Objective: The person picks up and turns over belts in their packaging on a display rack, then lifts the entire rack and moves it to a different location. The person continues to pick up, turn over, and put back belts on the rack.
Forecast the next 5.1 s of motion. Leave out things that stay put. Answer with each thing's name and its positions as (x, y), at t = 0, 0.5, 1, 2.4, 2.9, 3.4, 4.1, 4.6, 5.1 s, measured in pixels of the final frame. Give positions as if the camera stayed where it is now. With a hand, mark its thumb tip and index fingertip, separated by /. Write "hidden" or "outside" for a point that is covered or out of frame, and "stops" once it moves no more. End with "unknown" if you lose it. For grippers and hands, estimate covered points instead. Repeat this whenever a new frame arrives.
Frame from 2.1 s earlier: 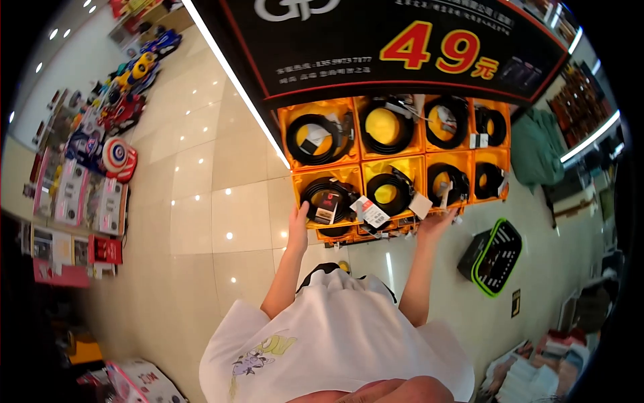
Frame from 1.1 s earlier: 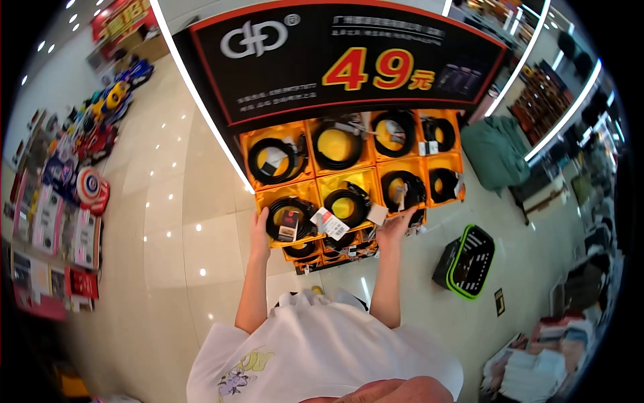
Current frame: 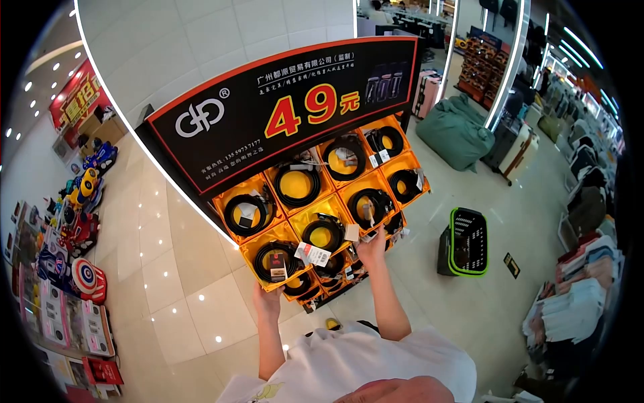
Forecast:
belt display rack with orange trays and black 49 yuan sign: (314, 201) (315, 200) (319, 193) (327, 194) stops
left hand: (257, 279)/(266, 270) (257, 287)/(279, 273) (257, 284)/(257, 264) (255, 280)/(252, 260) (254, 278)/(253, 261) (243, 291)/(249, 282) (243, 262)/(253, 254) stops
right hand: (381, 223)/(372, 218) (384, 237)/(370, 236) (433, 201)/(415, 202) (422, 182)/(412, 173) (424, 184)/(413, 174) (427, 186)/(416, 187) (412, 171)/(404, 175) stops

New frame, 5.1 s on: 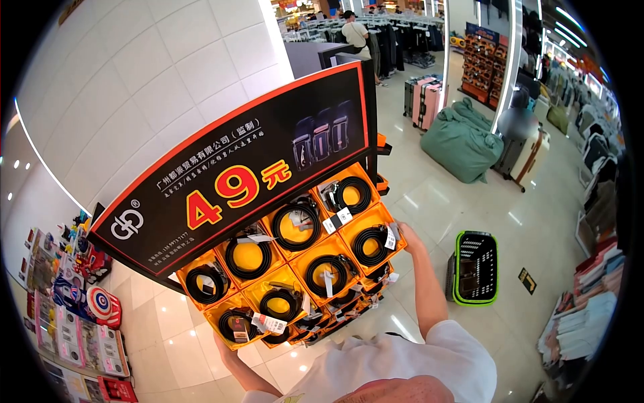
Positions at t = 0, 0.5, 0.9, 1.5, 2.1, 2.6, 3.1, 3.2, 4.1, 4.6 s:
left hand: (214, 320)/(223, 312) (225, 335)/(225, 319) (223, 335)/(222, 317) (222, 334)/(222, 317) (233, 336)/(235, 321) (335, 307)/(342, 308) (392, 279)/(398, 278) (404, 270)/(405, 268) (392, 219)/(392, 216) (391, 192)/(393, 192)
right hand: (391, 217)/(382, 222) (404, 232)/(388, 223) (404, 234)/(389, 220) (404, 234)/(390, 219) (402, 235)/(389, 227) (401, 240)/(394, 248) (413, 242)/(411, 247) (413, 243)/(412, 248) (399, 207)/(396, 210) (398, 183)/(395, 185)

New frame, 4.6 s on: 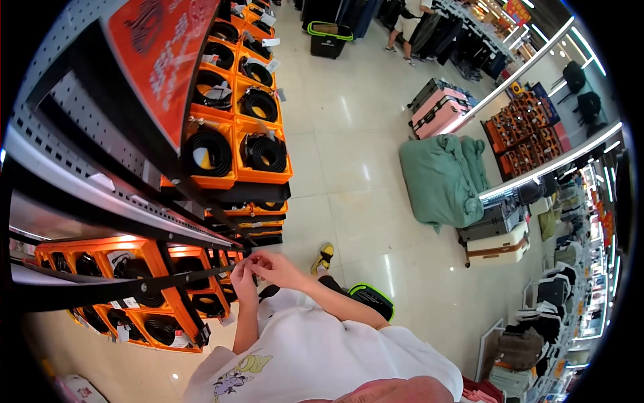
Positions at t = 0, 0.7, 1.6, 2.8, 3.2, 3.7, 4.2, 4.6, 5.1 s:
left hand: (246, 261)/(252, 259) (351, 205)/(349, 202) (339, 127)/(337, 127) outside outside/(360, 2) (352, 4)/(342, 0) (340, 41)/(341, 37) (327, 45)/(327, 42) (306, 10)/(303, 14)
right hand: (252, 267)/(251, 262) (351, 204)/(351, 204) (342, 128)/(339, 130) (294, 91)/(297, 94) (299, 93)/(302, 96) (290, 104)/(290, 107) (308, 136)/(303, 140) (311, 117)/(303, 124) (289, 62)/(277, 67)

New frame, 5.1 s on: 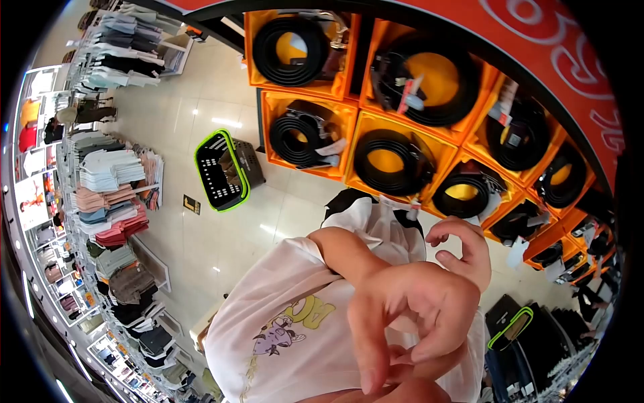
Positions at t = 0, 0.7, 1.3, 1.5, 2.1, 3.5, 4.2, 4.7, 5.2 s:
left hand: (357, 393)/(377, 374) outside (236, 145)/(247, 139) (210, 95)/(218, 93) (203, 116)/(203, 117) (182, 31)/(182, 36) outside outside outside
right hand: (432, 256)/(433, 231) (453, 255)/(451, 234) (355, 174)/(356, 154) (290, 129)/(293, 112) (253, 123)/(258, 111) (185, 2)/outside outside outside outside

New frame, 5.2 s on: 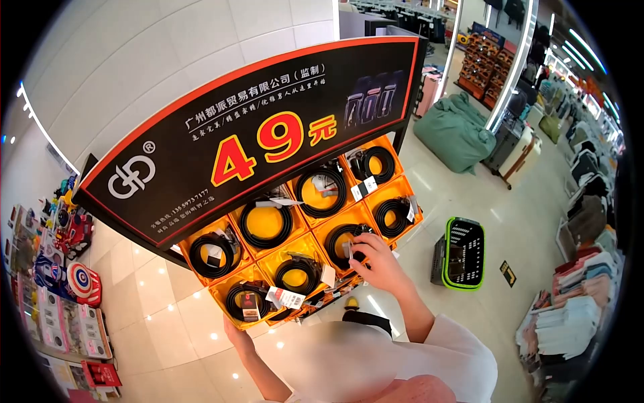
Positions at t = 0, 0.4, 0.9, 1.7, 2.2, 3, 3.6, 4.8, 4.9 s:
left hand: (225, 312)/(230, 301) (235, 318)/(236, 311) (233, 331)/(236, 326) (239, 341)/(238, 338) (185, 388)/(186, 381) (271, 318)/(260, 300) (309, 292)/(303, 279) (364, 193)/(349, 179) (365, 194)/(351, 178)
right hand: (352, 262)/(355, 250) (359, 246)/(364, 234) (355, 254)/(355, 239) (358, 243)/(356, 234) (268, 304)/(264, 296) (271, 295)/(273, 275) (333, 284)/(341, 257) (404, 210)/(404, 190) (404, 209)/(405, 189)

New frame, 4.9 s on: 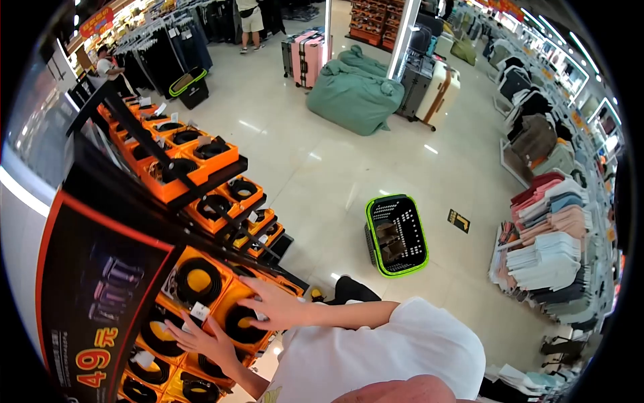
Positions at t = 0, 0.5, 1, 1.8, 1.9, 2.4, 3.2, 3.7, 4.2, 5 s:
left hand: (203, 317)/(179, 310) (193, 323)/(176, 331) (260, 217)/(256, 215) (210, 146)/(202, 148) (209, 146)/(201, 147) (208, 142)/(202, 141) (211, 30)/(215, 28) (161, 95)/(156, 97) (162, 106)/(158, 107) (154, 43)/(156, 44)
right hand: (252, 319)/(240, 299) (296, 283)/(278, 269) (330, 218)/(321, 214) (270, 151)/(264, 150) (258, 144)/(251, 142) (216, 141)/(204, 138) (222, 113)/(214, 115) (179, 101)/(173, 103) (146, 102)/(142, 102) (149, 107)/(144, 108)

